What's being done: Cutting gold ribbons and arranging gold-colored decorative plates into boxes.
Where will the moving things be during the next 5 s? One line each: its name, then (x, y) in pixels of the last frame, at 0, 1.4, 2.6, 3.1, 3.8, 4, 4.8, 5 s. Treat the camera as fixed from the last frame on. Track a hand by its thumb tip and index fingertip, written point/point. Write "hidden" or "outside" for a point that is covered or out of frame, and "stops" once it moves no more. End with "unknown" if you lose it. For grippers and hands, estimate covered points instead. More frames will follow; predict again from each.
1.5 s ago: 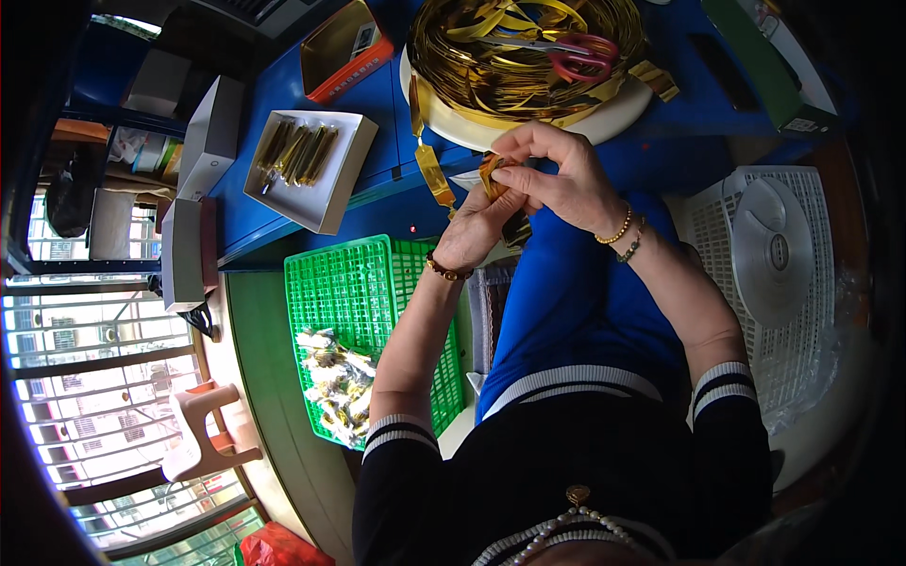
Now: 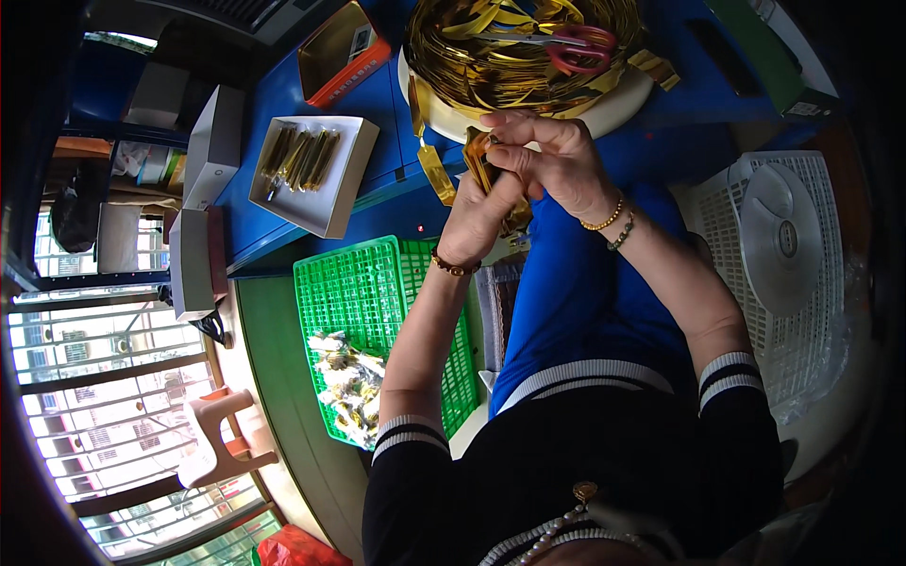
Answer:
folded gold ribbon strip: (486, 167) (434, 179) (461, 170) (456, 195) (505, 177) (523, 217) (517, 203) (526, 210)
left hand: (492, 164)/(529, 175) (360, 114)/(396, 137) (468, 147)/(495, 163) (401, 149)/(424, 161) (494, 165)/(525, 188) (506, 185)/(541, 205) (536, 206)/(550, 227) (543, 212)/(552, 238)
right hand: (496, 158)/(486, 142) (501, 241)/(504, 229) (509, 192)/(500, 149) (560, 222)/(540, 208) (552, 221)/(528, 187) (538, 198)/(513, 164) (535, 196)/(530, 165) (531, 204)/(519, 185)

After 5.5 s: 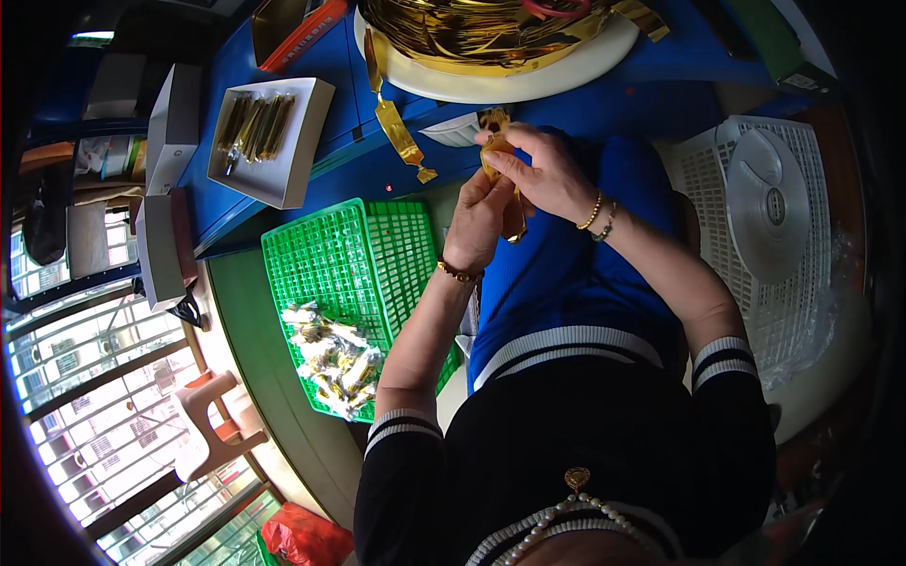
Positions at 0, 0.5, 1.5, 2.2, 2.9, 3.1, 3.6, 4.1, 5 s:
folded gold ribbon strip: (500, 173) (502, 212) (507, 178) (501, 179) (517, 203) (522, 211) (530, 201) (544, 250) (559, 264)
left hand: (507, 172)/(521, 174) (501, 175)/(516, 184) (516, 172)/(524, 161) (512, 169)/(521, 171) (533, 197)/(514, 149) (535, 194)/(542, 191) (539, 197)/(544, 198) (551, 255)/(553, 257) (561, 247)/(570, 239)
right hand: (487, 163)/(485, 135) (501, 172)/(492, 165) (530, 169)/(529, 165) (525, 154)/(533, 146) (533, 159)/(537, 153) (528, 175)/(530, 163) (539, 189)/(537, 186) (553, 237)/(540, 231) (565, 247)/(558, 214)

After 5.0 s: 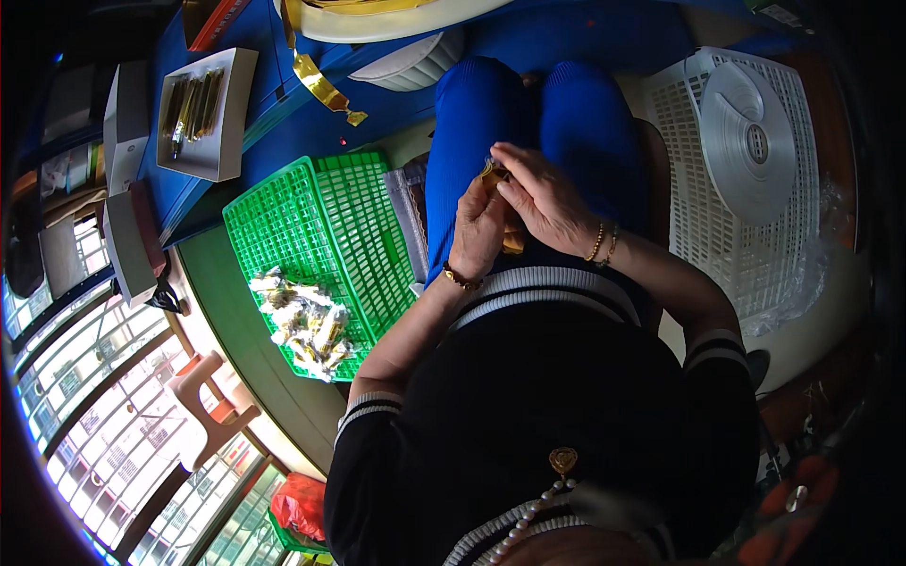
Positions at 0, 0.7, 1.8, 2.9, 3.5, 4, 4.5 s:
folded gold ribbon strip: (501, 202) hidden (639, 76) (501, 88) (373, 57) (394, 85) (403, 96)
left hand: (503, 184)/(514, 174) (503, 197)/(516, 201) (657, 45)/(670, 60) (458, 24)/(482, 22) (284, 60)/(296, 51) (245, 120)/(242, 124) (233, 126)/(234, 122)
right hand: (505, 183)/(493, 147) (497, 196)/(477, 185) (633, 99)/(629, 125) (511, 106)/(530, 92) (406, 81)/(417, 76) (423, 106)/(433, 97) (433, 115)/(445, 108)

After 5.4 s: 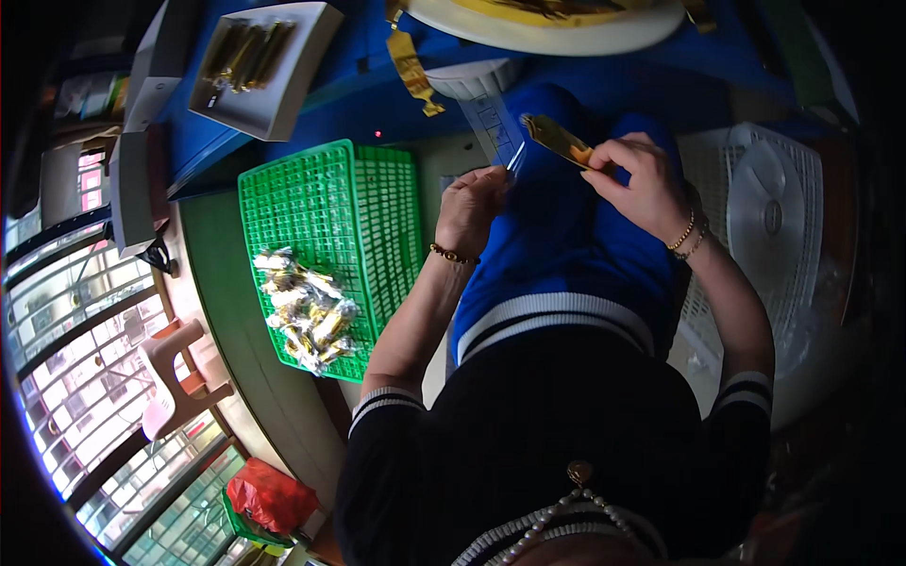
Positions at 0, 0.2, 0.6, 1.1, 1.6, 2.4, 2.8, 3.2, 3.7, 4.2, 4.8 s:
folded gold ribbon strip: (559, 141) (558, 172) (567, 179) (597, 196) (579, 183) (566, 175) (550, 163) (540, 156) (503, 142) (344, 50) hidden
clear plastic sleeve: (491, 127) (533, 198) (535, 200) (522, 138) (526, 128) (537, 136) (534, 141) (524, 145) (499, 139) (342, 46) hidden
left hand: (492, 170)/(499, 172) (516, 187)/(521, 190) (526, 189)/(528, 195) (520, 146)/(522, 156) (533, 145)/(534, 154) (533, 91)/(557, 110) (512, 89)/(541, 114) (531, 129)/(558, 143) (520, 137)/(544, 143) (370, 51)/(396, 55) outside
right hand: (594, 172)/(602, 165) (590, 194)/(600, 194) (595, 203)/(604, 203) (624, 223)/(634, 226) (608, 211)/(616, 210) (569, 215)/(584, 182) (581, 197)/(576, 180) (579, 191)/(572, 179) (551, 181)/(544, 165) (549, 210)/(543, 178) (666, 8)/outside

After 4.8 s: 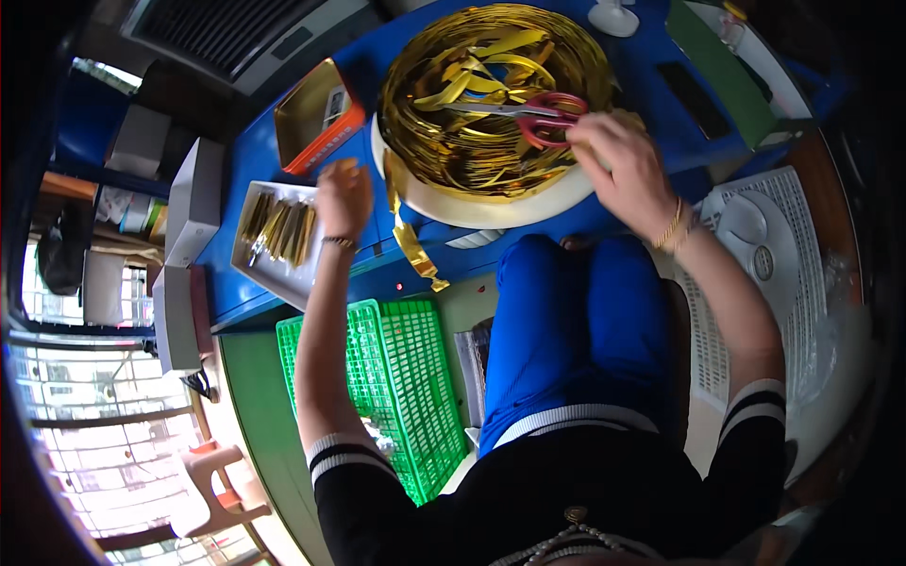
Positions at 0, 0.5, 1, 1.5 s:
red-handled scissors: (529, 113) (508, 105) (546, 182) (539, 221)
long gold ribbon strip from the coil: (411, 248) (372, 223) outside (397, 301)
left hand: (365, 171)/(354, 167) (352, 151)/(351, 159) (280, 13)/(311, 10) (343, 456)/(348, 450)
right hand: (583, 153)/(581, 144) (548, 118)/(555, 109) (583, 219)/(584, 197) (570, 259)/(569, 247)

